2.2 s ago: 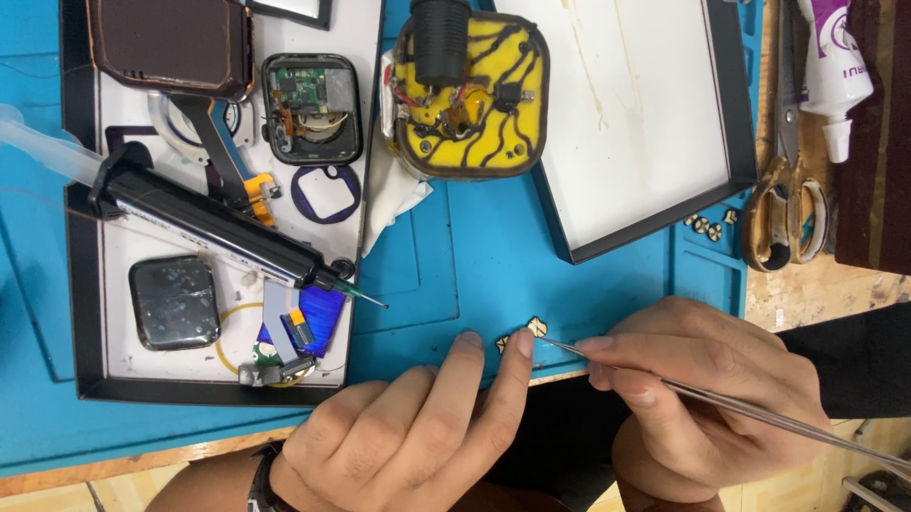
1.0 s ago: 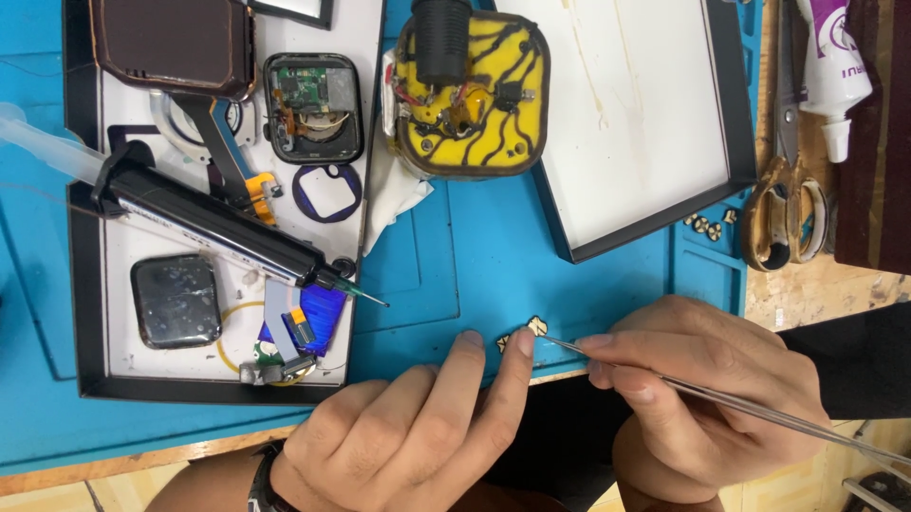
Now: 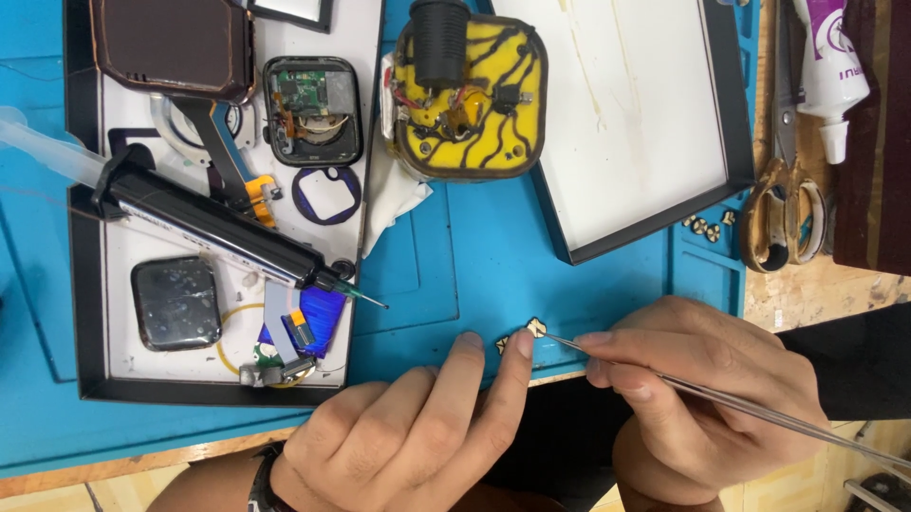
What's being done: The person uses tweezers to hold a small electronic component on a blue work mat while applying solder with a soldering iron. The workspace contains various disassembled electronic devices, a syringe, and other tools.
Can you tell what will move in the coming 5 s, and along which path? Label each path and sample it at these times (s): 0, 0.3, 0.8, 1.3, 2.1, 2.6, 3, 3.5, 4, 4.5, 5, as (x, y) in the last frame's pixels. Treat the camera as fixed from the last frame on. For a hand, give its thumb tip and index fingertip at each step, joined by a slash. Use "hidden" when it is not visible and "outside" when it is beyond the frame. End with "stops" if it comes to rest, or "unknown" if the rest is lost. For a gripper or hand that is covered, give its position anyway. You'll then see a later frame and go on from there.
long metal tweezers: (735, 401) (733, 400) (733, 401) (733, 404) (732, 404) (732, 404) (771, 394) (842, 375) outside outside outside
left hand: (512, 373)/(527, 341) (515, 369)/(526, 340) (518, 370)/(527, 345) (515, 374)/(526, 344) (517, 372)/(529, 344) (515, 371)/(527, 342) (510, 382)/(531, 350) (491, 391)/(510, 367) outside outside unknown
right hand: (611, 362)/(602, 336) (610, 366)/(596, 335) (610, 368)/(592, 339) (610, 366)/(595, 339) (612, 370)/(595, 340) (612, 371)/(595, 345) (656, 361)/(631, 343) (756, 360)/(690, 333) outside outside outside/(630, 484)

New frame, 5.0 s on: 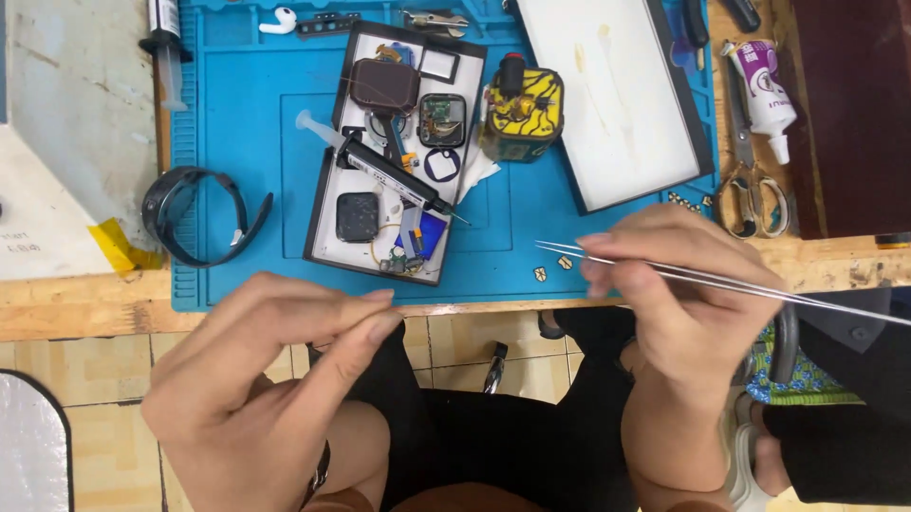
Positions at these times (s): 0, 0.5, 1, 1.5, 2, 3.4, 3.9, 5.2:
long metal tweezers: (715, 282) (596, 247) (582, 243) (581, 241) (582, 241) (671, 227) (713, 250) (678, 252)
left hand: (392, 314)/(374, 297) (190, 241)/(271, 290) (197, 228)/(227, 255) (236, 230)/(248, 248) (204, 237)/(274, 272) (426, 325)/(430, 300) (548, 273)/(558, 263) (554, 282)/(558, 264)
right hand: (615, 264)/(594, 240) (502, 231)/(502, 223) (495, 229)/(493, 219) (493, 230)/(490, 216) (492, 231)/(491, 216) (589, 210)/(567, 220) (622, 257)/(624, 237) (612, 248)/(604, 242)

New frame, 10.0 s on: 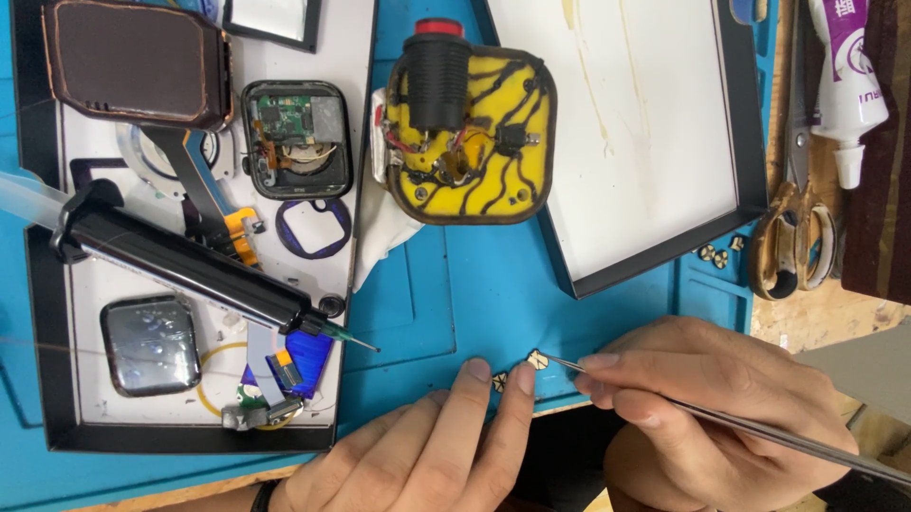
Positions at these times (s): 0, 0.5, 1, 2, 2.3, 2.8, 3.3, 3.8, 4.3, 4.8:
long metal tweezers: (733, 421) (734, 419) (735, 418) outside hidden hidden outside outside outside outside
left hand: (519, 410)/(526, 376) (520, 411)/(527, 377) (518, 405)/(527, 373) outside unknown
right hand: (614, 394)/(596, 360) (614, 396)/(598, 356) (611, 386)/(593, 353) outside/(760, 445) unknown

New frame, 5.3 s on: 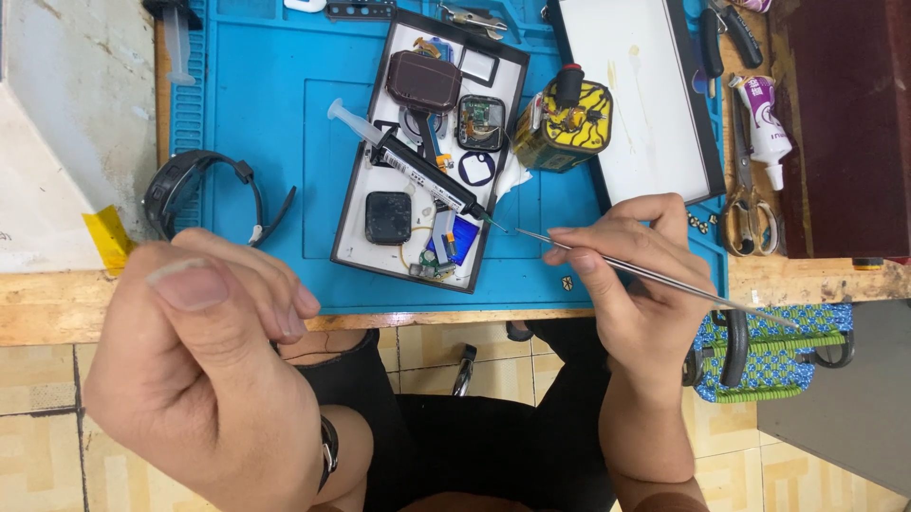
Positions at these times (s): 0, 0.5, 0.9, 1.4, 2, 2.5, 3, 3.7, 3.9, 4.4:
long metal tweezers: (655, 277) (805, 279) (774, 275) (735, 272) (728, 272) stops
left hand: (186, 254)/(278, 323) (559, 339)/(561, 320) (574, 291)/(598, 263) (575, 277)/(595, 261) (582, 292)/(591, 270) (585, 279)/(591, 268) (587, 278)/(589, 266) (581, 271)/(590, 264) (582, 271)/(592, 263) (584, 280)/(590, 269)
right hand: (569, 249)/(558, 237) (736, 257)/(685, 262) (696, 258)/(668, 261) (667, 260)/(648, 257) (661, 264)/(645, 256) stops

